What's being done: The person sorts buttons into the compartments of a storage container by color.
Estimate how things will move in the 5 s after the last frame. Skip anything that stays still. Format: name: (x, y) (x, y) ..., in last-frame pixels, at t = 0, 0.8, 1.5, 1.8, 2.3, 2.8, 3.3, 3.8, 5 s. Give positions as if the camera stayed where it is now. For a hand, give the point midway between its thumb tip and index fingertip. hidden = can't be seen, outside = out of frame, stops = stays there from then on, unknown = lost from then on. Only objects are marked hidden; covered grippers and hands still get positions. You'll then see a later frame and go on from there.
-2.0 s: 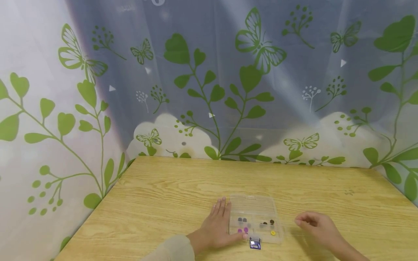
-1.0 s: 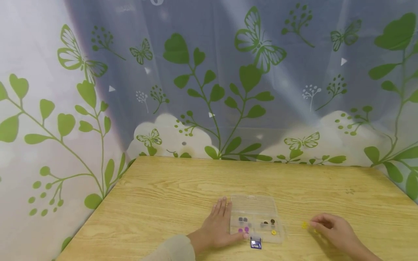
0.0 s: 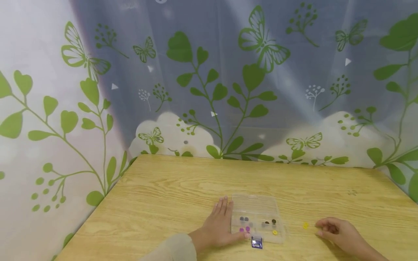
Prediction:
yellow button: (317, 231) (317, 231) (316, 230) (316, 230) (314, 227) (310, 225) (304, 226) (296, 224) (278, 233)
right hand: (311, 224) (312, 226) (311, 225) (312, 224) (309, 220) (305, 219) (299, 219) (293, 218) (276, 227)

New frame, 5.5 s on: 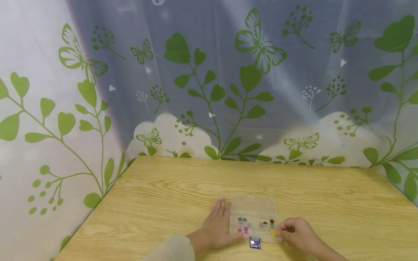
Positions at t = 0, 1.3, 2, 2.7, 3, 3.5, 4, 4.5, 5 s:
right hand: (273, 229) (293, 215) (298, 215) (298, 218) (298, 219) (299, 218) (299, 218) (300, 217) (297, 218)

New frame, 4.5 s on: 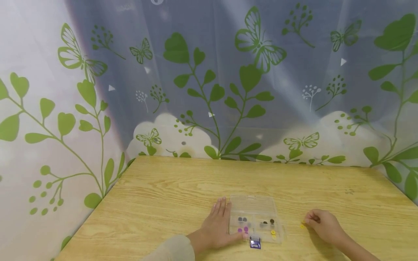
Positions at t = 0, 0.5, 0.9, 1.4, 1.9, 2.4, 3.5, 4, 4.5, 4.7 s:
yellow button: (303, 223) (300, 226) (297, 225) (291, 222) (286, 223) (277, 226) (268, 234) stops
right hand: (300, 216) (297, 218) (293, 217) (289, 218) (285, 219) (275, 220) (266, 229) (265, 229) (268, 223) (273, 221)

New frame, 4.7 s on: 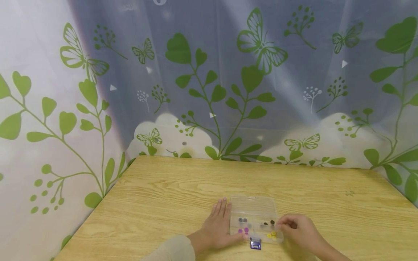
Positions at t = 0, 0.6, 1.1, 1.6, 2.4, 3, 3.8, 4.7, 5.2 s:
right hand: (273, 222) (283, 221) (288, 219) (293, 218) (297, 219) (297, 222) (298, 223) (299, 222) (300, 219)

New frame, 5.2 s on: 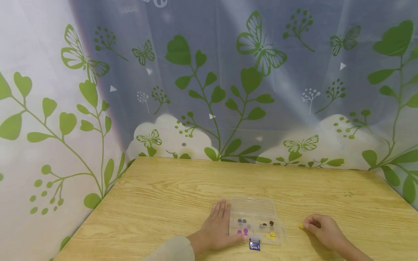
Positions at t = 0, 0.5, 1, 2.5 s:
yellow button: (302, 227) (300, 227) (295, 226) (266, 234)
right hand: (299, 220) (298, 220) (292, 221) (264, 228)

